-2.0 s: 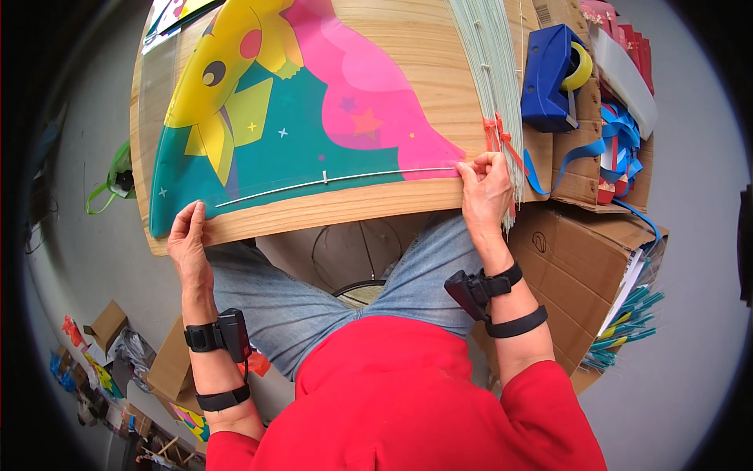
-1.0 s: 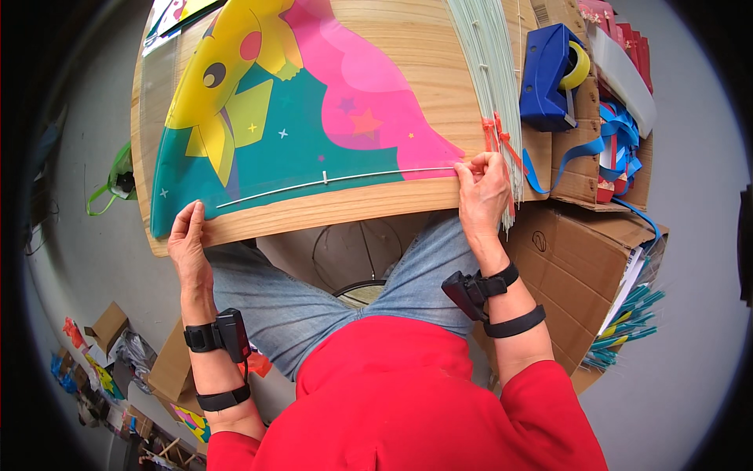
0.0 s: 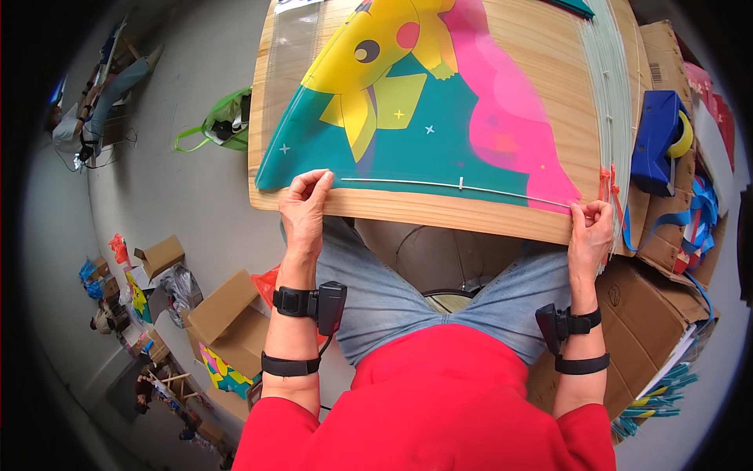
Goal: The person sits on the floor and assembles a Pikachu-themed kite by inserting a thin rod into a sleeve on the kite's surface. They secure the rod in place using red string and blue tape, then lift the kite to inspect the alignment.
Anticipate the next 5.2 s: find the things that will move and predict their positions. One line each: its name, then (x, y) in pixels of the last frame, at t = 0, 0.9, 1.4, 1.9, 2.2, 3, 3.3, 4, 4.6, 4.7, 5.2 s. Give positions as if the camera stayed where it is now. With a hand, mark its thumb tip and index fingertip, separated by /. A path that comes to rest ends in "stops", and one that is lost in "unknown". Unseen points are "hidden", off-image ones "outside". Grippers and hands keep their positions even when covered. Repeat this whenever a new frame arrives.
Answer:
left hand: (328, 175)/(326, 172) (335, 178)/(331, 175) (328, 179)/(324, 176) (323, 178)/(319, 174) (324, 178)/(317, 173) (329, 174)/(312, 169) (327, 176)/(320, 169) (395, 216)/(358, 167) (357, 217)/(345, 167) (356, 217)/(343, 167) (366, 212)/(385, 169)
right hand: (575, 204)/(587, 208) (576, 204)/(588, 208) (570, 203)/(585, 208) (568, 202)/(584, 207) (568, 204)/(584, 205) (569, 203)/(582, 204) (558, 209)/(572, 195) (442, 221)/(458, 174) (518, 227)/(563, 190) (502, 231)/(545, 190) (432, 226)/(445, 178)

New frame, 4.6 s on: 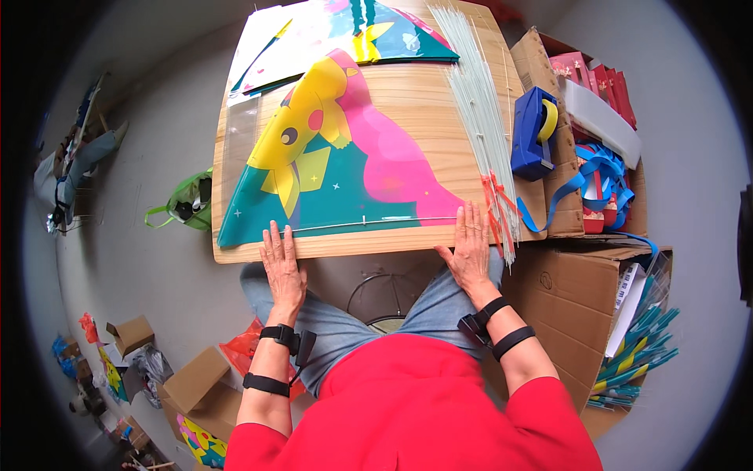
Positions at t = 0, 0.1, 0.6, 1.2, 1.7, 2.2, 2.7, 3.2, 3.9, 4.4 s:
short clear tape piece: hidden hidden hidden hidden hidden (527, 152) (531, 167) (531, 166) (379, 226) (372, 228)
left hand: (300, 269)/(284, 226) (299, 270)/(283, 226) (306, 263)/(314, 224) (326, 270)/(337, 226) (296, 281)/(292, 235) (382, 283)/(390, 258) (375, 288)/(386, 264) (378, 290)/(388, 266) (358, 268)/(370, 242) (359, 268)/(370, 240)
right hand: (429, 248)/(457, 207) (415, 255)/(439, 209) (358, 264)/(359, 222) (379, 264)/(375, 225) (453, 235)/(469, 202) (528, 151)/(529, 159) (532, 168)/(530, 175) (529, 172)/(526, 174) (402, 234)/(387, 232) (390, 230)/(378, 226)

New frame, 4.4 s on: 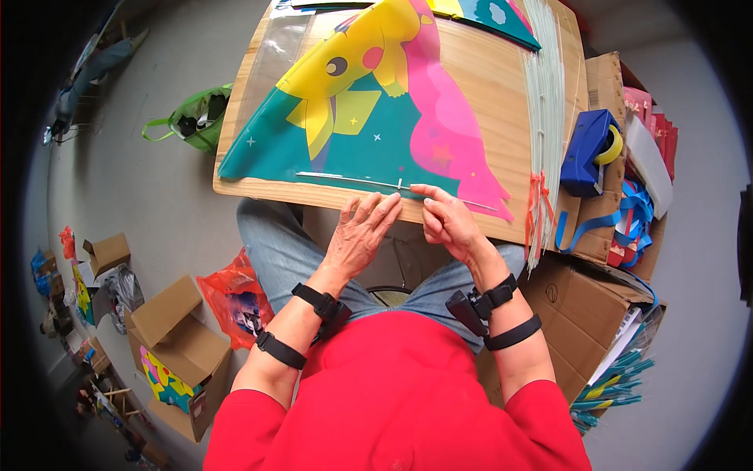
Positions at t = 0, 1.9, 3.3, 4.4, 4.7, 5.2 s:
short clear tape piece: (406, 191) (418, 182) (432, 164) hidden hidden hidden
short clear tape piece: hidden hidden hidden (580, 169) (583, 184) (568, 195)
right hand: (426, 200)/(411, 190) (427, 191)/(419, 181) (431, 164)/(442, 161) (579, 170)/(580, 179) (587, 187)/(584, 193) (572, 195)/(567, 195)

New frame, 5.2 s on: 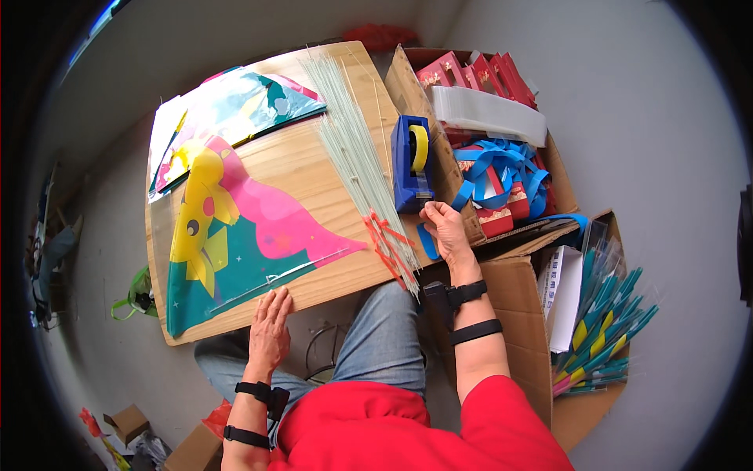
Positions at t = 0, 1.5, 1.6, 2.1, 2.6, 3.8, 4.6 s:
short clear tape piece: (422, 205) (270, 287) stops
left hand: (280, 330)/(287, 297) (255, 309)/(256, 303) (259, 309)/(258, 306) (263, 310)/(261, 309) (264, 310)/(262, 310) (264, 309)/(265, 303) (264, 309)/(266, 305)
right hand: (425, 203)/(423, 206) (285, 294)/(284, 291) (285, 291)/(283, 289) (287, 288)/(282, 285) (288, 286)/(283, 285) (290, 282)/(287, 281) (294, 292)/(290, 283)

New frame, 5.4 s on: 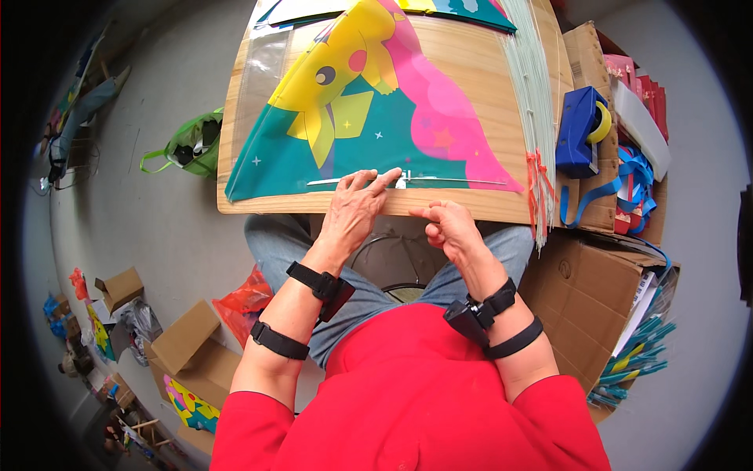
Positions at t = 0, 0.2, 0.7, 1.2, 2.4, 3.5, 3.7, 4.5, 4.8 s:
left hand: (373, 203)/(377, 200) (372, 202)/(379, 198) (371, 217)/(378, 211) (369, 219)/(376, 214) (375, 211)/(390, 185) (375, 211)/(392, 187) (375, 211)/(393, 185) (381, 156)/(393, 183) (398, 175)/(395, 184)
right hand: (425, 212)/(421, 207) (430, 214)/(426, 192) (419, 204)/(412, 178) (430, 200)/(431, 184) (409, 182)/(412, 173) (408, 167)/(415, 171) (409, 163)/(414, 166) (413, 189)/(409, 180) (414, 203)/(408, 186)

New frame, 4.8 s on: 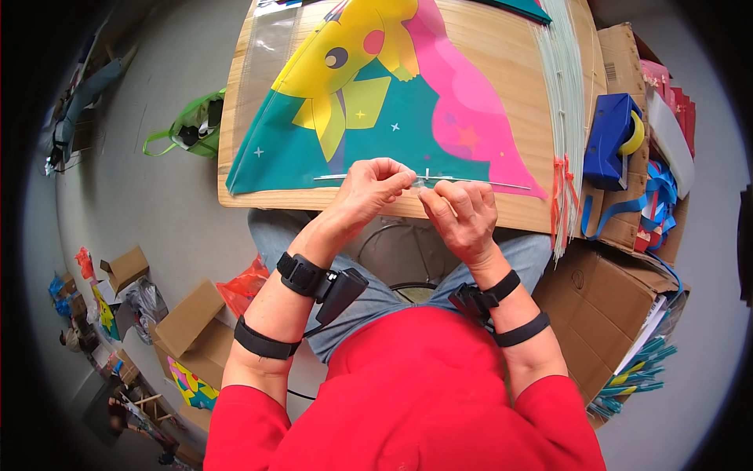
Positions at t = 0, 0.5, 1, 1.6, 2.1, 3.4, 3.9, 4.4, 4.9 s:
Pikachu kite sheet: (402, 106) (402, 106) (402, 106) (402, 106) (402, 106) (402, 106) (402, 106) (398, 134) (384, 144)
thin white rod with connector: (427, 177) (427, 177) (427, 177) (427, 177) (427, 177) (427, 177) (427, 177) (385, 226) (360, 233)
left hand: (413, 173)/(409, 182) (415, 164)/(404, 167) (408, 167)/(401, 163) (410, 169)/(404, 167) (410, 167)/(403, 166) (375, 184)/(416, 163) (376, 221)/(376, 173) (360, 207)/(357, 213) (345, 218)/(344, 222)
right hand: (430, 206)/(424, 188) (437, 208)/(443, 198) (436, 201)/(440, 194) (428, 212)/(425, 185) (426, 212)/(415, 182) (419, 211)/(413, 183) (462, 217)/(494, 178) (449, 271)/(453, 262) (437, 67)/(425, 18)

